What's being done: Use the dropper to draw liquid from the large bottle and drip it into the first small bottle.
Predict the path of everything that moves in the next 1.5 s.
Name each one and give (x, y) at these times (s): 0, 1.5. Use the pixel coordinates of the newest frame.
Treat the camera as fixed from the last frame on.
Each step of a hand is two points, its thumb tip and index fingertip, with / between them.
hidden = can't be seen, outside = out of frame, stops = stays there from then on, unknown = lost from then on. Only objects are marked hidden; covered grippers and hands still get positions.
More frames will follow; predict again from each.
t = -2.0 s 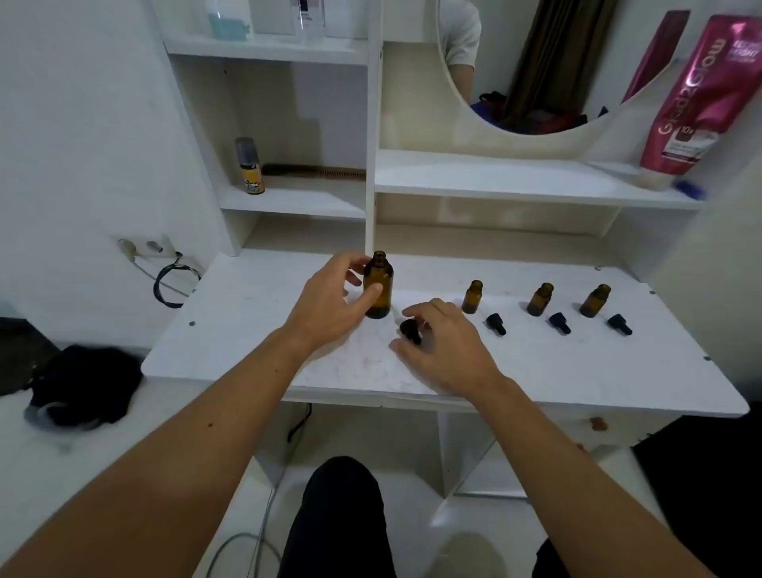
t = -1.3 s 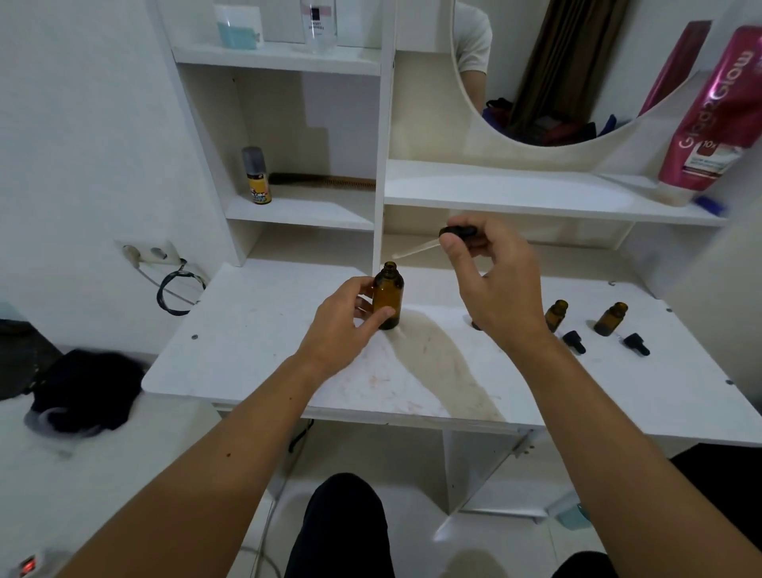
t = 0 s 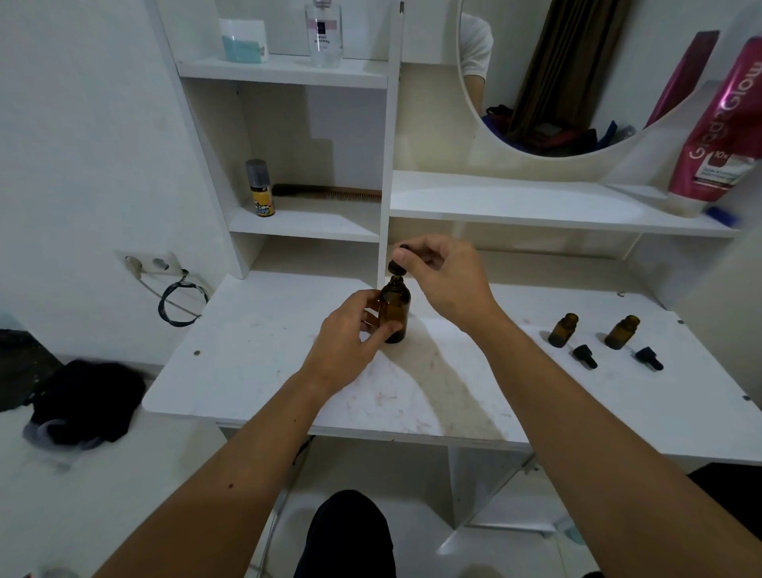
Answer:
large glass dropper with black cap: (398, 267) (490, 233)
left hand: (398, 321)/(382, 296) (457, 345)/(438, 327)
right hand: (399, 254)/(395, 252) (503, 212)/(501, 208)

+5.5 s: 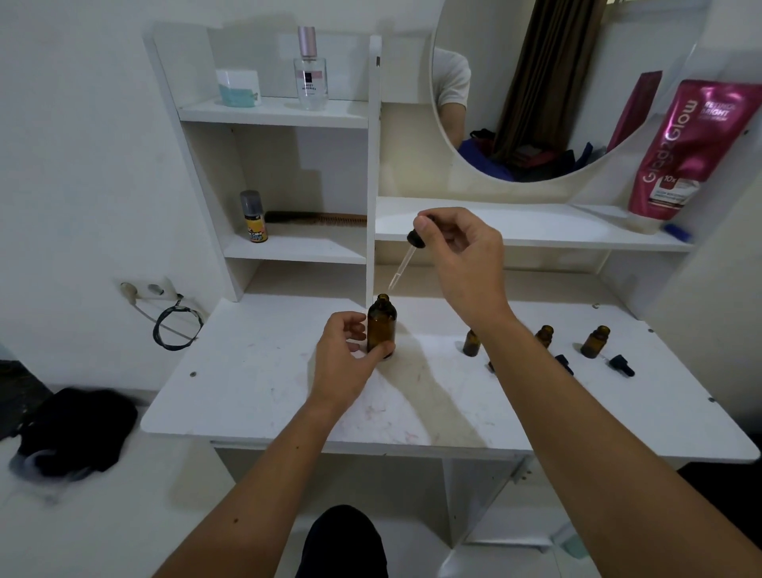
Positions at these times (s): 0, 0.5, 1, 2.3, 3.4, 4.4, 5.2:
large glass dropper with black cap: (414, 243) (502, 272) (503, 291) (471, 266) (403, 256) (388, 268) (513, 281)
left hand: (393, 341)/(363, 317) (446, 362)/(424, 343) (483, 345)/(465, 319) (452, 358)/(440, 342) (391, 335)/(369, 315) (391, 331)/(367, 314) (468, 355)/(445, 334)
right hand: (423, 223)/(421, 221) (513, 254)/(510, 251) (509, 275)/(509, 271) (482, 249)/(480, 245) (408, 238)/(408, 234) (389, 253)/(391, 252) (526, 263)/(523, 260)

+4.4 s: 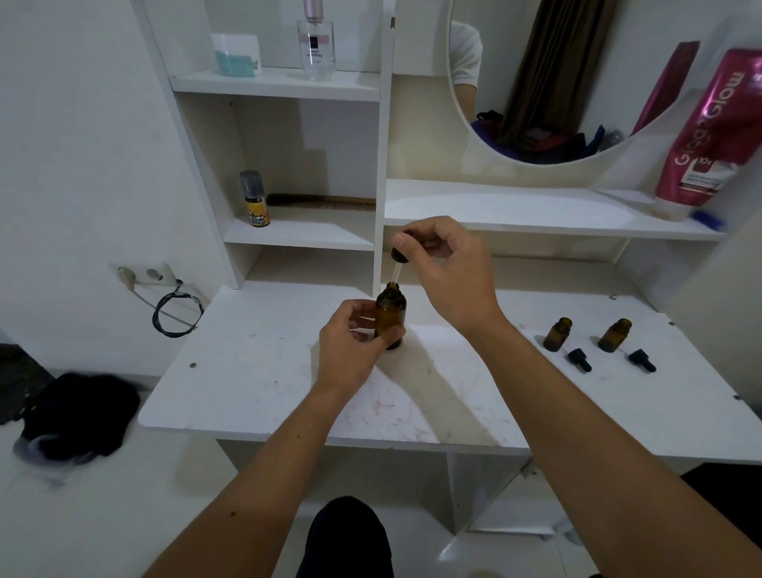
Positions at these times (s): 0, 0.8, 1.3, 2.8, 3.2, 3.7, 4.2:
large glass dropper with black cap: (400, 256) (532, 271) (515, 290) (486, 257) (440, 240) (407, 251) (392, 288)
left hand: (401, 323)/(375, 304) (482, 348)/(457, 326) (496, 337)/(483, 322) (454, 353)/(437, 333) (398, 338)/(382, 327) (394, 325)/(371, 305) (394, 324)/(372, 305)
right hand: (401, 240)/(404, 238) (550, 252)/(546, 248) (526, 273)/(525, 275) (501, 238)/(499, 234) (453, 220)/(453, 217) (414, 234)/(416, 231) (392, 271)/(388, 265)

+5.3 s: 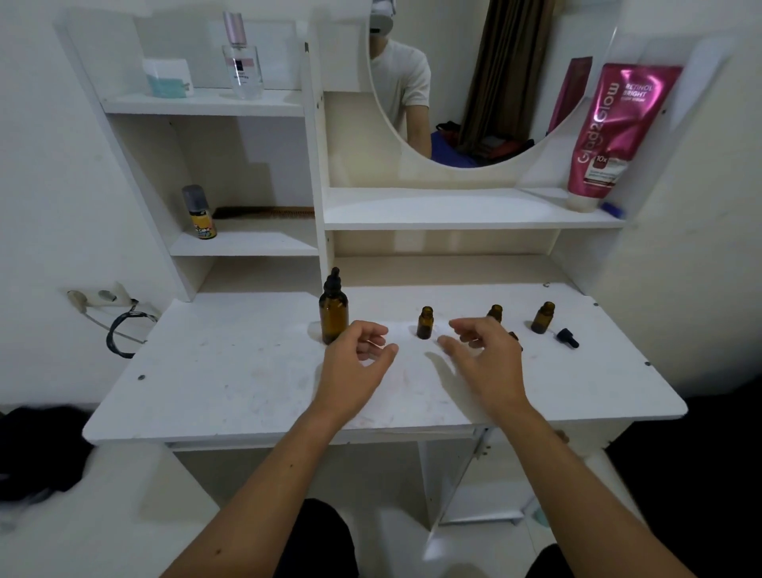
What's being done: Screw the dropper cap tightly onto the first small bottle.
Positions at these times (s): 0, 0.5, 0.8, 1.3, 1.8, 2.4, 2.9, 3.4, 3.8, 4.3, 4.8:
small black dropper cap: hidden (462, 342) (476, 309) (444, 297) (428, 308) stops
left hand: (394, 344)/(384, 331) (431, 327)/(419, 309) (429, 326)/(423, 313) (427, 327)/(422, 314) stops
right hand: (443, 340)/(453, 324) (457, 343)/(461, 335) (474, 316)/(474, 300) (446, 302)/(437, 289) (433, 309)/(429, 300) (430, 310)/(426, 296) (422, 311)/(429, 299) (423, 310)/(432, 303) (428, 310)/(426, 295) (430, 312)/(423, 301) (424, 314)/(429, 308)

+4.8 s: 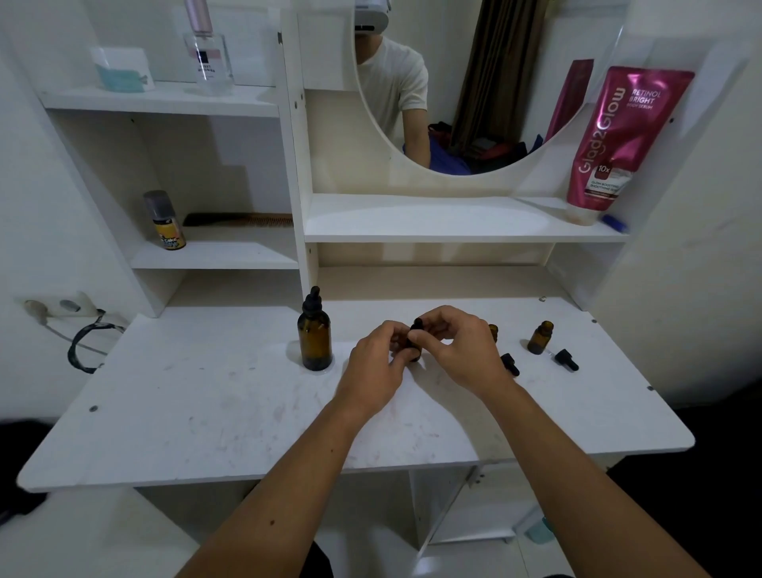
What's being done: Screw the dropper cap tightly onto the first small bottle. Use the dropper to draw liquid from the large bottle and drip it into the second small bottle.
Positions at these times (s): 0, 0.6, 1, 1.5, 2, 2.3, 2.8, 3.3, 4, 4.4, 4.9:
large glass dropper with black cap: (312, 303) (312, 303) (314, 304) (313, 305) (314, 286) (320, 265) (393, 270) (527, 295) (523, 300) (515, 300) (520, 296)
left hand: (412, 348)/(409, 333) (362, 364)/(353, 349) (331, 349)/(293, 323) (327, 346)/(302, 323) (329, 348)/(303, 324) (331, 346)/(302, 325) (357, 372)/(320, 353) (487, 375)/(460, 342) (494, 348)/(489, 331) (492, 348)/(486, 331) (493, 352)/(479, 326)
right hand: (413, 335)/(418, 327) (365, 307)/(372, 288) (314, 295)/(313, 287) (311, 293)/(311, 293) (313, 272)/(310, 270) (325, 248)/(325, 243) (406, 257)/(402, 248) (547, 282)/(541, 273) (541, 289)/(537, 286) (528, 288)/(523, 286) (537, 285)/(532, 278)

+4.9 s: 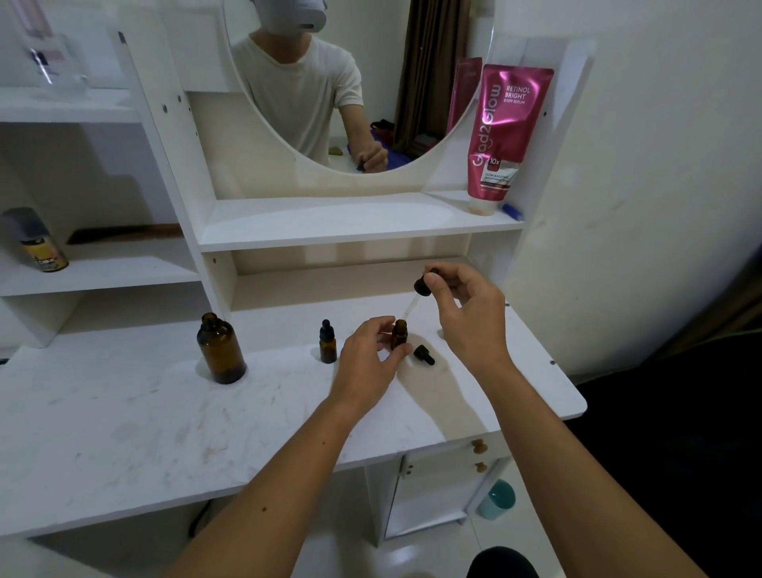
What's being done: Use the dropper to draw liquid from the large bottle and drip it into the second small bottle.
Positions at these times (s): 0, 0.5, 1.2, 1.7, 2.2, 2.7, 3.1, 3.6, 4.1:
large glass dropper with black cap: (421, 288) (379, 273) (229, 266) (201, 292) (202, 303) (197, 276) (242, 264) (391, 285) (437, 291)
left hand: (408, 345)/(394, 321) (366, 373)/(360, 354) (225, 379)/(189, 356) (231, 365)/(205, 340) (232, 364)/(207, 340) (235, 363)/(207, 341) (233, 374)/(191, 353) (314, 376)/(280, 361) (403, 363)/(379, 336)
right hand: (432, 277)/(429, 270) (392, 260)/(389, 249) (243, 250)/(238, 240) (201, 281)/(201, 274) (204, 288)/(201, 286) (202, 258)/(202, 250) (253, 247)/(252, 235) (403, 270)/(402, 261) (450, 278)/(449, 272)

